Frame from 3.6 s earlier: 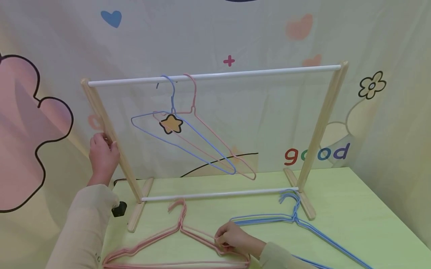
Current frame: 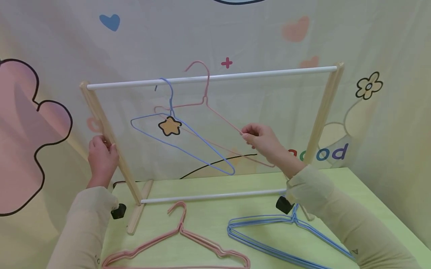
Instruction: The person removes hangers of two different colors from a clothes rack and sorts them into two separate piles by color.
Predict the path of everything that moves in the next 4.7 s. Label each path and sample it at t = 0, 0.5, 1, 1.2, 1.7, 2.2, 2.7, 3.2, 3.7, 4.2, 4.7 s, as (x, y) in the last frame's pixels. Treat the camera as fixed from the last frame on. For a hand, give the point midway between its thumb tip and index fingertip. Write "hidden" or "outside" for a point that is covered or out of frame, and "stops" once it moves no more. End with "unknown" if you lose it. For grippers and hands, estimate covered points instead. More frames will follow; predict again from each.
pink wire hanger: (208, 126) (229, 126) (250, 128) (257, 130) (257, 153) (249, 175) (233, 192) (214, 209) (195, 228) (183, 242) (180, 246)
right hand: (243, 135) (264, 137) (285, 139) (292, 142) (293, 160) (284, 177) (268, 188) (249, 202) (232, 215) (219, 226) (216, 231)

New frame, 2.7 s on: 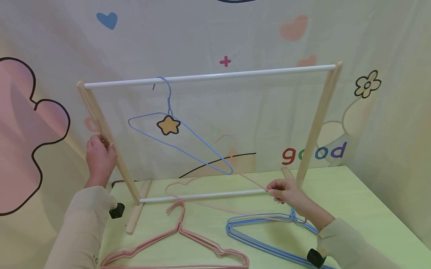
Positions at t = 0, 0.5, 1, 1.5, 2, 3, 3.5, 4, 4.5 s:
pink wire hanger: (232, 191) (212, 208) (193, 227) (181, 241) (178, 245) stops
right hand: (267, 187) (248, 201) (230, 214) (218, 225) (215, 229) (216, 220) (226, 197) (233, 173) (231, 150)

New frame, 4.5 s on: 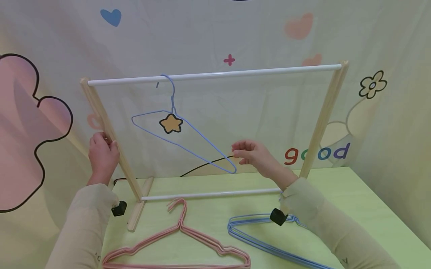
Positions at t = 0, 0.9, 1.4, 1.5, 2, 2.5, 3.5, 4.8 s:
blue wire hanger: (180, 131) (181, 130) (177, 130) (179, 129) (191, 116) (210, 125) (245, 171) (282, 212)
right hand: (234, 150) (216, 146) (223, 139) (225, 136) (240, 129) (261, 136) (297, 172) (326, 210)

